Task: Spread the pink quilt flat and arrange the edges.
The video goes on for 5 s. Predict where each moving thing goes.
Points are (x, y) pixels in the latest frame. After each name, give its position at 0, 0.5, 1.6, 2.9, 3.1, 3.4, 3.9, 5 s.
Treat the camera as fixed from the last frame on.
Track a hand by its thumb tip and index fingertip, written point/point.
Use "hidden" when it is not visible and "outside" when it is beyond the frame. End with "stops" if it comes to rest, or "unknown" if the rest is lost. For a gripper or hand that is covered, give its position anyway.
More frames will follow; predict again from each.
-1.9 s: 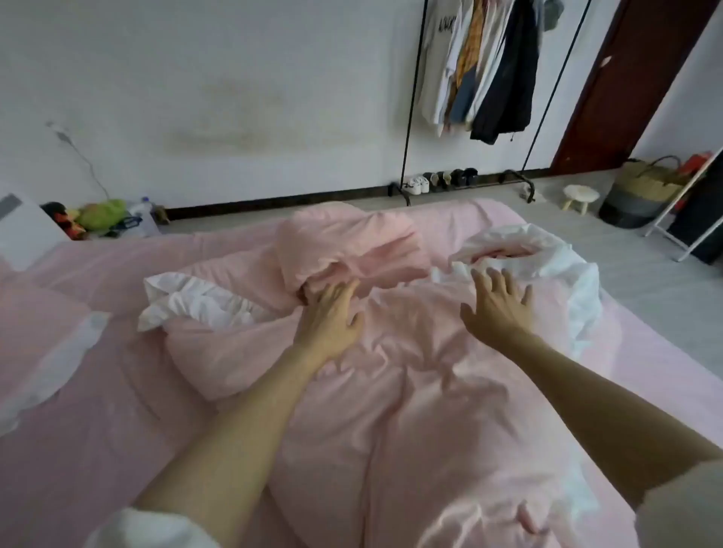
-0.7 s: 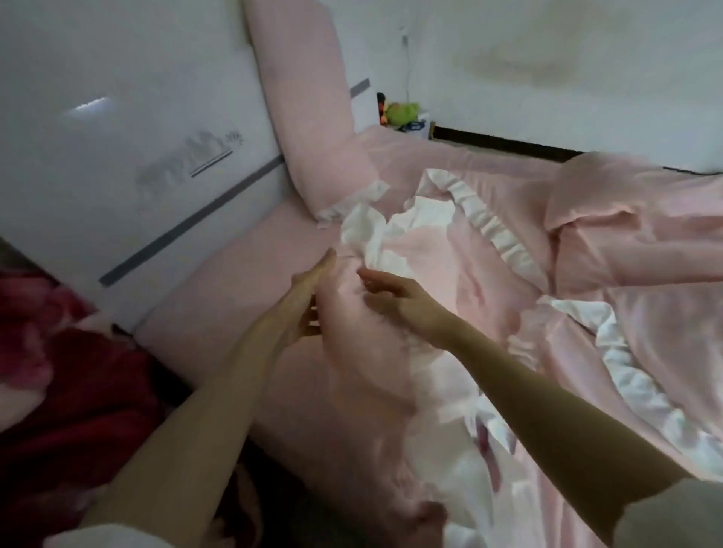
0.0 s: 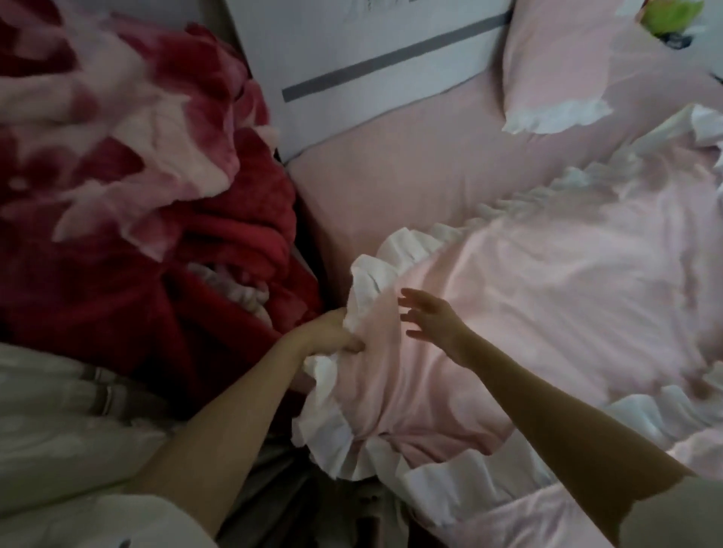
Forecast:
pink quilt with white ruffles: (554, 305) (477, 338) (448, 314) (517, 307) (555, 341) (596, 390) (646, 494) outside
left hand: (369, 340)/(367, 314) (326, 313)/(314, 285) (356, 277)/(345, 264) (461, 361)/(453, 329) (462, 357)/(453, 330) (576, 473)/(539, 417) outside outside
right hand: (407, 317)/(401, 292) (382, 292)/(370, 274) (400, 260)/(399, 234) (484, 349)/(481, 319) (527, 369)/(519, 342) (594, 431)/(596, 415) outside outside

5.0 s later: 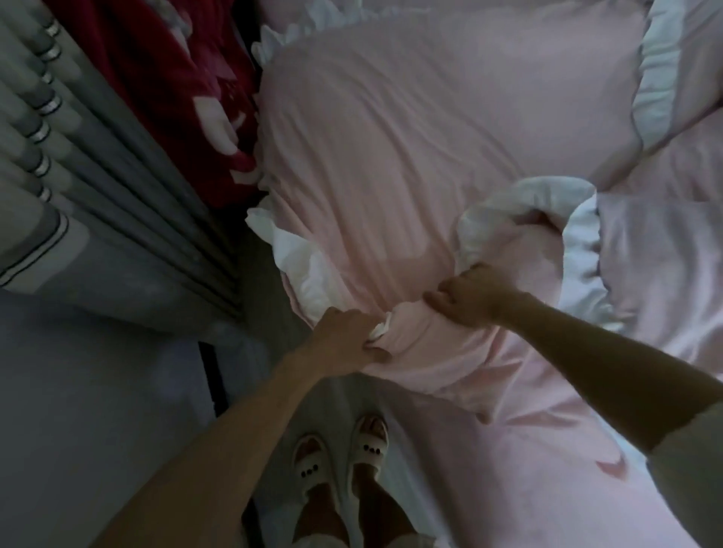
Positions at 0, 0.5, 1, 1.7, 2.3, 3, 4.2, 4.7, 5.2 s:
pink quilt with white ruffles: (486, 215) (448, 258) (458, 281) (545, 332) (600, 458) outside outside outside outside
left hand: (391, 351)/(369, 339) (309, 356)/(297, 361) (311, 405)/(302, 366) (370, 488)/(356, 452) outside/(380, 534) outside outside outside outside
right hand: (425, 289)/(443, 295) (362, 363)/(380, 387) (402, 372)/(421, 359) (476, 412)/(486, 387) outside/(473, 499) outside outside outside outside

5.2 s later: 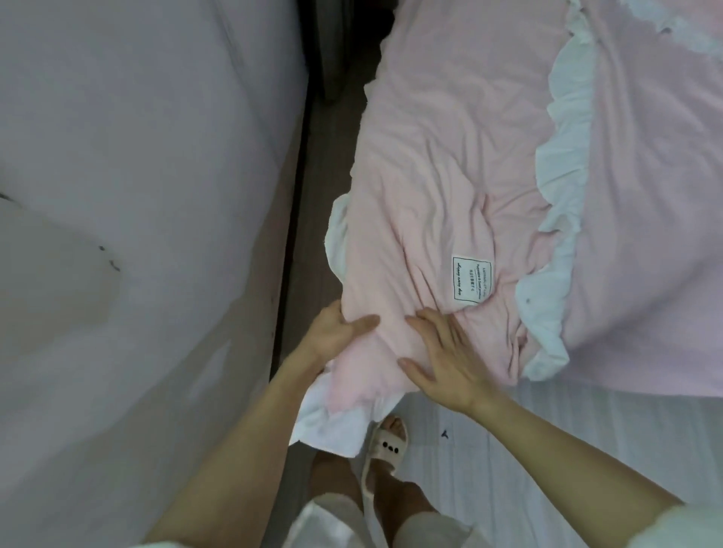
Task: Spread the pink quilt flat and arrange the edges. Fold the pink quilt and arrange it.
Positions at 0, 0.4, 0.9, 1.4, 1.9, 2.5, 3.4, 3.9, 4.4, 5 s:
pink quilt with white ruffles: (497, 181) (512, 195) (502, 251) (584, 209) (678, 156) (709, 179) (703, 279) outside outside outside
left hand: (383, 316)/(367, 305) (356, 325)/(350, 325) (306, 401)/(284, 371) (431, 372)/(422, 354) (621, 280)/(572, 267) (669, 387)/(653, 368) (668, 507)/(654, 482) outside outside outside
right hand: (401, 357)/(410, 317) (425, 390)/(432, 323) (406, 437)/(394, 396) (519, 358)/(502, 322) (640, 245)/(635, 204) outside outside outside outside outside

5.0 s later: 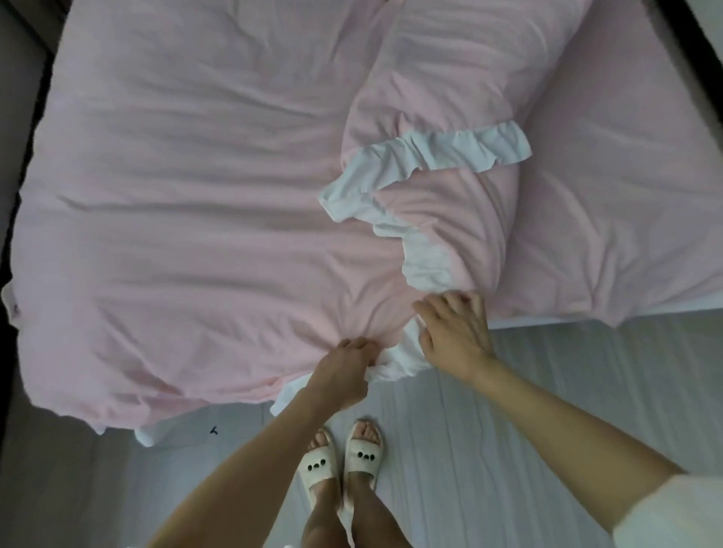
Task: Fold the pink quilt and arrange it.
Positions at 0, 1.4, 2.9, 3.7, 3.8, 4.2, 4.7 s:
pink quilt with white ruffles: (282, 192) (368, 246) (506, 166) (608, 211) (639, 218) (604, 233) (718, 203)
left hand: (356, 368)/(376, 354) (432, 426)/(424, 405) (600, 323)/(589, 292) (639, 379)/(648, 358) (678, 381)/(689, 361) (658, 448)/(635, 396) outside
right hand: (427, 332)/(424, 323) (516, 400)/(486, 384) (700, 223)/(690, 215) outside/(720, 287) outside outside outside

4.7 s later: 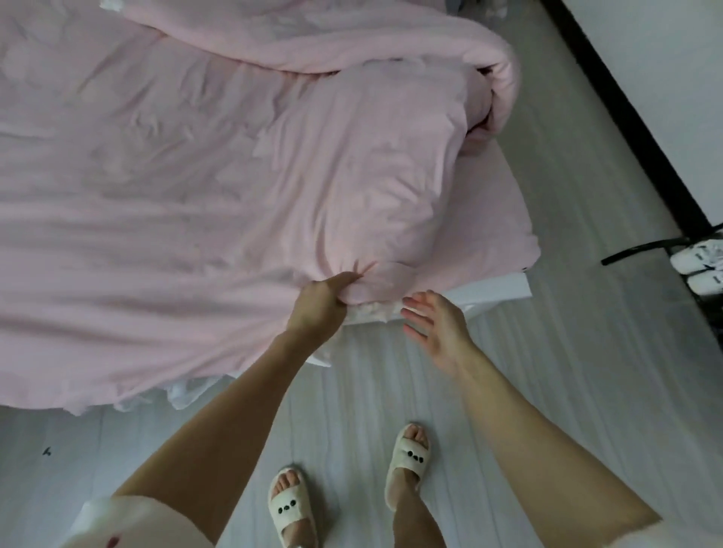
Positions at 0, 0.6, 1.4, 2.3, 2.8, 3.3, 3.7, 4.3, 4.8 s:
pink quilt with white ruffles: (260, 181) (264, 133) (210, 125) (333, 147) (590, 132) (522, 146) (477, 214) (414, 219) (402, 221)
left hand: (335, 295)/(356, 267) (417, 309)/(390, 215) (349, 228)/(352, 213) (490, 258)/(474, 231) (699, 274)/(717, 187) (649, 313)/(655, 277) (638, 385)/(624, 326) (450, 314)/(439, 276) (455, 325)/(455, 303)
right hand: (421, 294)/(407, 296) (451, 165)/(462, 161) (446, 182)/(437, 195) (561, 261)/(531, 251) outside (718, 285)/(694, 295) (706, 356)/outside (502, 300)/(485, 270) (501, 294)/(483, 281)

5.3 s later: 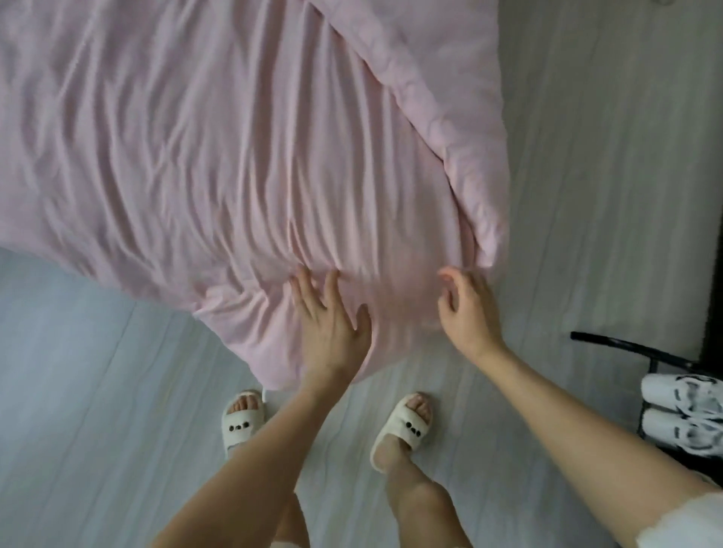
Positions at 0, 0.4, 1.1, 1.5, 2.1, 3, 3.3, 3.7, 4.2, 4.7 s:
pink quilt with white ruffles: (282, 158) (319, 120) outside outside (492, 4) (526, 37) (513, 14) outside outside outside
left hand: (360, 306)/(335, 274) (438, 225)/(412, 201) (552, 143)/(486, 132) (516, 202)/(493, 195) (579, 216)/(548, 232) (617, 314)/(571, 292) (640, 187)/(591, 164) (638, 174)/(618, 180) (658, 85)/(648, 76) (676, 1)/outside
right hand: (444, 290)/(440, 273) (477, 195)/(493, 142) (554, 117)/(525, 116) (532, 107)/(502, 62) (594, 146)/(596, 125) (675, 151)/(670, 147) (673, 135)/(646, 138) (583, 31)/(543, 50) outside outside

